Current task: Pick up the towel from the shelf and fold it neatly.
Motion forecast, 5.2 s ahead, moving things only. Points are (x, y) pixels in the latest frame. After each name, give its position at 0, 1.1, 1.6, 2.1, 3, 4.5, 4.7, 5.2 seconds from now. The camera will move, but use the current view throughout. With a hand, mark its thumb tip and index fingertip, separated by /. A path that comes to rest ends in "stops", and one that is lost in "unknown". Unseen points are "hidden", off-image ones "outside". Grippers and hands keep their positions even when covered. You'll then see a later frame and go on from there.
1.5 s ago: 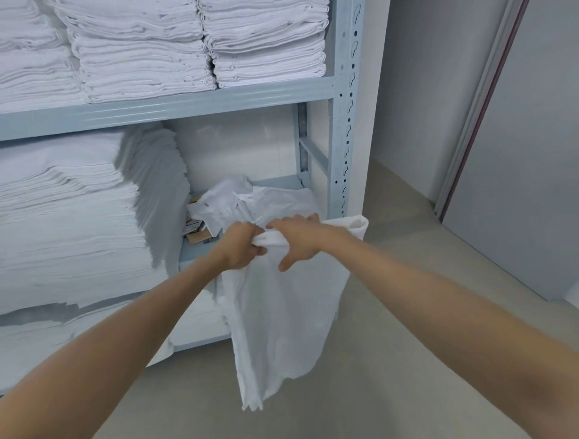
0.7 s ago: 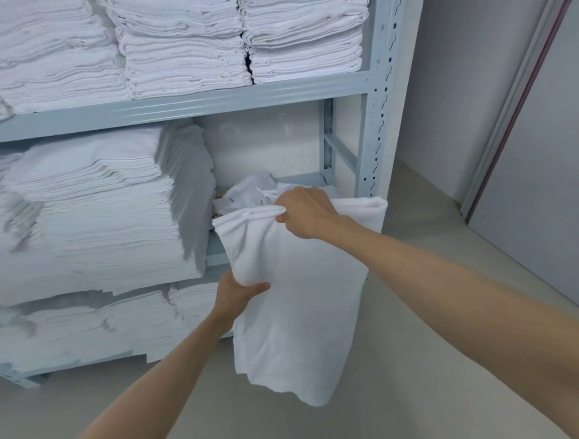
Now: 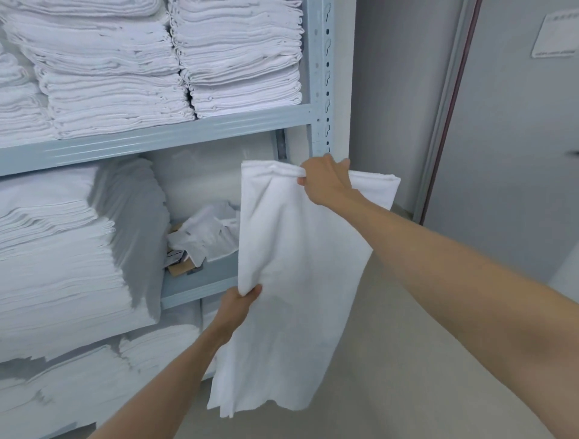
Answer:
white towel: (294, 281) (270, 356) (268, 344) (274, 357) (273, 355) (260, 204) (255, 169) (273, 240)
left hand: (260, 285)/(258, 285) (223, 296)/(225, 301) (207, 299)/(208, 295) (215, 305)/(208, 308) (217, 340)/(211, 324) (212, 182)/(216, 178) (219, 181)/(221, 177) (245, 265)/(248, 257)
right hand: (307, 174)/(306, 178) (316, 313)/(312, 324) (318, 279)/(316, 267) (308, 280)/(315, 275) (326, 318)/(321, 299) (300, 165)/(291, 159) (302, 163)/(289, 148) (310, 253)/(310, 240)

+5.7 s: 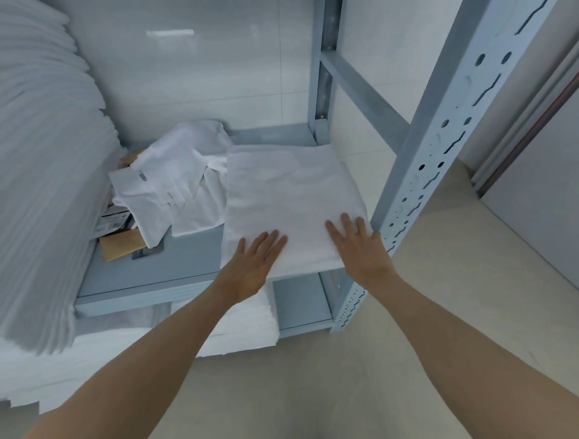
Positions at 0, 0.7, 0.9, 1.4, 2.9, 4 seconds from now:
white towel: (289, 206) (292, 193) stops
white towel: (176, 181) (176, 181) (176, 181) (176, 181) (181, 185) (152, 151)
left hand: (262, 266)/(281, 233) (279, 252)/(275, 229) (250, 236)/(241, 224) (99, 226)/(101, 219) (144, 207)/(142, 197) (159, 209)/(151, 195)
right hand: (351, 254)/(333, 218) (311, 250)/(317, 226) (294, 227)/(302, 203) (225, 216)/(227, 204) (221, 157)/(222, 151) (145, 52)/(139, 49)

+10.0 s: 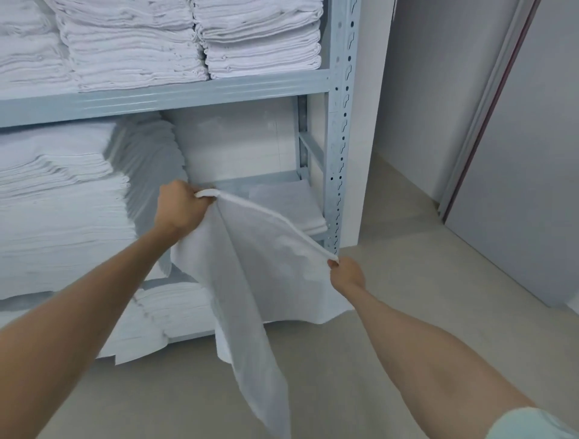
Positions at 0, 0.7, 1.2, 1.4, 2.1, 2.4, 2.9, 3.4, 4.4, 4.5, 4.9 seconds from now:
white towel: (258, 276) (289, 329) (290, 306) (291, 297) (315, 333) (320, 337) (311, 308) (285, 295) (281, 259) (277, 263) (262, 337)
left hand: (213, 194)/(197, 213) (280, 248)/(255, 255) (301, 234)/(282, 242) (313, 266)/(297, 257) (305, 285)/(313, 275) (299, 280)/(302, 269) (296, 268)/(297, 251) (255, 278)/(240, 255) (267, 262)/(270, 257) (268, 261)/(272, 258) (267, 258)/(262, 264)
right hand: (334, 260)/(334, 271) (285, 246)/(275, 253) (299, 243)/(288, 252) (309, 240)/(298, 247) (377, 263)/(376, 262) (390, 263)/(392, 264) (306, 267)/(307, 263) (264, 216)/(272, 219) (310, 150)/(308, 146) (311, 166)/(316, 142) (289, 329)/(290, 348)

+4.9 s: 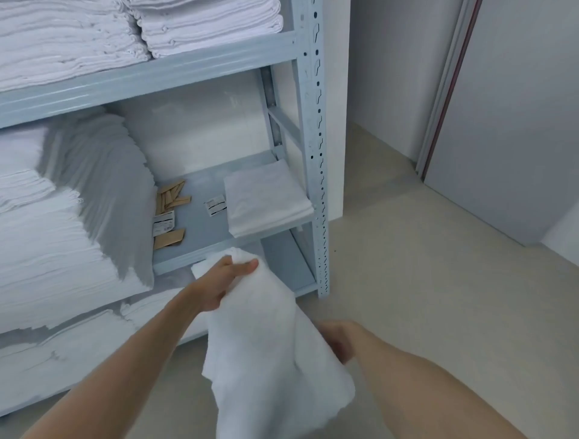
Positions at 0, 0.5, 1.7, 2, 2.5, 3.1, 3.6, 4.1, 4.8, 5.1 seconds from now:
white towel: (267, 348) (269, 318) (259, 307) (270, 314) (287, 327) (265, 315) (263, 324) (244, 335) (251, 263) (233, 138)
left hand: (258, 263)/(253, 270) (219, 276)/(222, 276) (187, 277)/(193, 286) (204, 302)/(193, 317) (222, 309)/(210, 312) (204, 267)/(185, 264) (217, 306)/(207, 294) (189, 298)/(184, 294) (205, 231)/(200, 228) (181, 116)/(176, 112)
right hand: (293, 332)/(297, 349) (314, 289)/(304, 295) (301, 250)/(301, 258) (290, 253)/(297, 267) (307, 259)/(312, 273) (314, 266)/(327, 266) (304, 289)/(314, 274) (287, 275)/(286, 265) (284, 212)/(286, 207) (262, 97)/(259, 92)

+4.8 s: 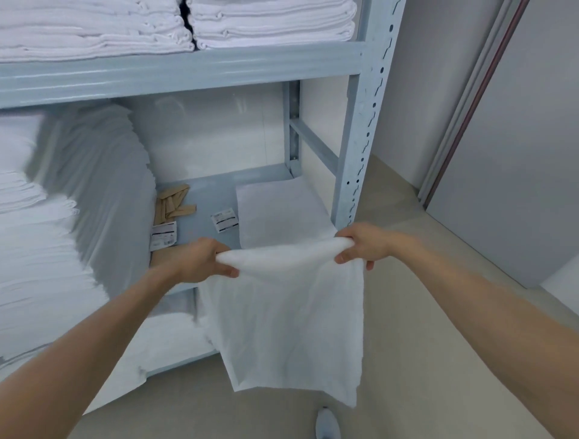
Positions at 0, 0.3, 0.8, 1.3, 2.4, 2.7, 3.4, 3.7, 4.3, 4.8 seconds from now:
white towel: (289, 317) (276, 160) (283, 219) stops
left hand: (236, 271)/(229, 266) (221, 126)/(215, 120) (248, 251)/(258, 235) (258, 229)/(260, 223) (251, 252)/(240, 244) (266, 191)/(271, 194) (298, 226)/(307, 216) (311, 220)/(324, 211) (276, 221)/(287, 216) (264, 241)/(260, 251)
right hand: (335, 256)/(336, 250) (319, 115)/(316, 109) (334, 234)/(319, 217) (321, 215)/(326, 219) (317, 228)/(325, 219) (321, 194)/(317, 194) (383, 208)/(365, 209) (391, 203)/(374, 205) (344, 207)/(333, 209) (298, 238)/(301, 247)

